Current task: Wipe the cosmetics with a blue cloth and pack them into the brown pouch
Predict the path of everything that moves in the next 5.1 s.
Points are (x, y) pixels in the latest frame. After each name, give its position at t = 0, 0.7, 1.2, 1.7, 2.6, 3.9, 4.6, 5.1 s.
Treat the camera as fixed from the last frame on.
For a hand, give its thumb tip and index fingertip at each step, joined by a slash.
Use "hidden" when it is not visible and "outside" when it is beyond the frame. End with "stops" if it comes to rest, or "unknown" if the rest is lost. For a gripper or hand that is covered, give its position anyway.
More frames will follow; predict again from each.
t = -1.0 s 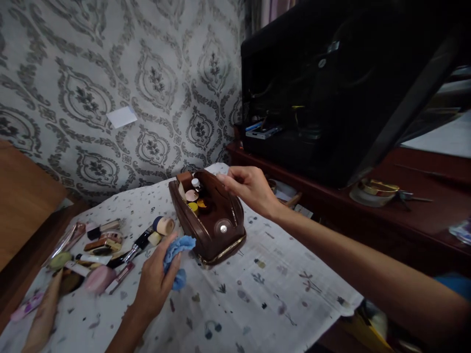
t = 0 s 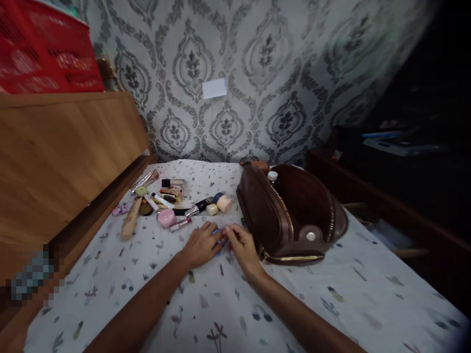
blue cloth: (218, 235) (177, 191) (173, 197) (190, 221) (220, 229) (207, 246) (205, 244) (201, 238)
square gold and black compact: (171, 193) (174, 196) (176, 198) (199, 212) (220, 235) (217, 240) (219, 238) (222, 231)
left hand: (222, 242)/(221, 238) (173, 204)/(179, 192) (172, 199)/(174, 196) (204, 211)/(196, 205) (219, 240)/(223, 224) (214, 254)/(212, 232) (214, 248)/(207, 241) (209, 242)/(204, 237)
right hand: (224, 225)/(225, 237) (220, 233)/(221, 241) (221, 236)/(221, 242) (215, 240)/(220, 222) (216, 242)/(225, 239) (227, 235)/(225, 235) (236, 225)/(223, 226) (235, 226)/(227, 225)

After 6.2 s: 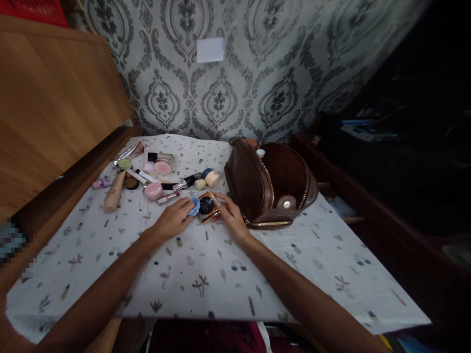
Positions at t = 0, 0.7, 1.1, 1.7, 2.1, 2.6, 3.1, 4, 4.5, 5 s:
blue cloth: (194, 207) (202, 205) (212, 211) (198, 224) (191, 216) (194, 208) (201, 216) (194, 219) (183, 212) (181, 209)
left hand: (190, 213)/(195, 211) (197, 209)/(207, 194) (204, 219)/(220, 215) (192, 226)/(199, 233) (185, 216)/(195, 219) (193, 207)/(201, 198) (198, 217)/(210, 210) (186, 226)/(194, 231) (185, 206)/(190, 205) (186, 201)/(192, 195)
right hand: (215, 202)/(212, 195) (215, 202)/(204, 194) (220, 201)/(204, 198) (209, 207)/(205, 196) (210, 206)/(206, 195) (206, 212)/(204, 196) (212, 205)/(205, 196) (211, 204)/(206, 196) (205, 215)/(203, 198) (208, 212)/(208, 194)

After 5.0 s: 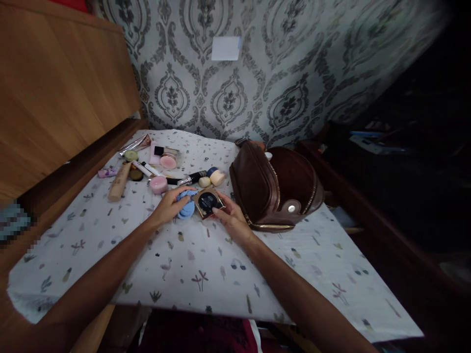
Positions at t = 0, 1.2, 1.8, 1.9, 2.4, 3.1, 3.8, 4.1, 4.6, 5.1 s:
blue cloth: (185, 204) (191, 206) (190, 208) (192, 209) (201, 205) (201, 225) (197, 226) (197, 229) stops
square gold and black compact: (208, 203) (211, 199) (209, 202) (210, 202) (211, 204) (215, 206) (220, 199) (212, 202) (205, 199) (207, 195)
left hand: (192, 196)/(197, 191) (197, 198)/(198, 190) (196, 198)/(198, 193) (197, 200)/(200, 191) (200, 210)/(211, 198) (200, 211)/(214, 201) (207, 218)/(208, 198) (206, 214)/(206, 200) (198, 200)/(205, 193) (198, 207)/(200, 197)
right hand: (213, 208)/(213, 191) (207, 213)/(217, 198) (203, 218)/(216, 192) (204, 216)/(216, 192) (209, 211)/(213, 194) (217, 205)/(208, 205) (223, 200)/(217, 197) (215, 206)/(213, 200) (217, 201)/(220, 189) (210, 191)/(212, 194)

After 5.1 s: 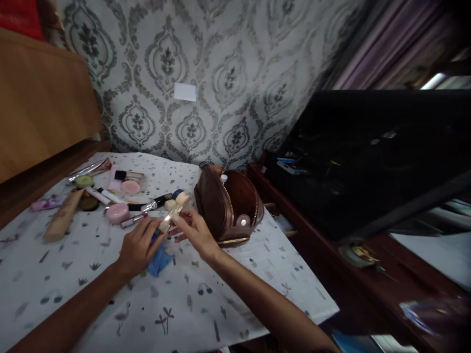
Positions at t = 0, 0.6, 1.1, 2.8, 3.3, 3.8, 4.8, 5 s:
blue cloth: (158, 257) (168, 248) (173, 252) (168, 252) (168, 250) (168, 251) (160, 256) (158, 249)
square gold and black compact: (171, 219) (206, 202) (240, 180) (226, 192) (228, 193) (230, 194) hidden hidden
left hand: (162, 232)/(164, 221) (167, 238)/(176, 227) (166, 241)/(184, 231) (167, 244)/(175, 239) (166, 244)/(174, 239) (170, 243)/(176, 239) (166, 239)/(167, 241) (160, 235)/(161, 235)
right hand: (172, 215)/(176, 217) (211, 197)/(215, 200) (246, 176)/(242, 170) (227, 193)/(226, 190) unknown

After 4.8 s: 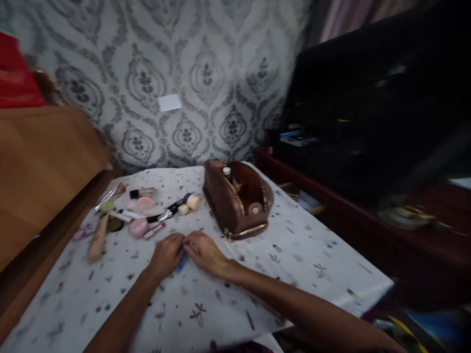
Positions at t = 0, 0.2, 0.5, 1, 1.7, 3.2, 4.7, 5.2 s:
blue cloth: (182, 261) (179, 255) (176, 254) (141, 228) (131, 216) (173, 235) (182, 225) (175, 223)
foundation bottle with black cap: (142, 193) (142, 193) (142, 193) (142, 193) (141, 193) (179, 224) (183, 239) (178, 241)
left hand: (183, 244)/(186, 246) (178, 241)/(179, 241) (177, 241)/(178, 240) (139, 222)/(138, 216) (129, 201)/(127, 194) (173, 232)/(169, 232) (183, 224)/(184, 216) (180, 222)/(176, 217)
right hand: (187, 246)/(183, 247) (180, 239)/(177, 241) (179, 238)/(176, 239) (179, 240)/(178, 241) (183, 240)/(180, 244) (183, 240)/(182, 225) (182, 252)/(180, 234) (176, 257)/(181, 232)

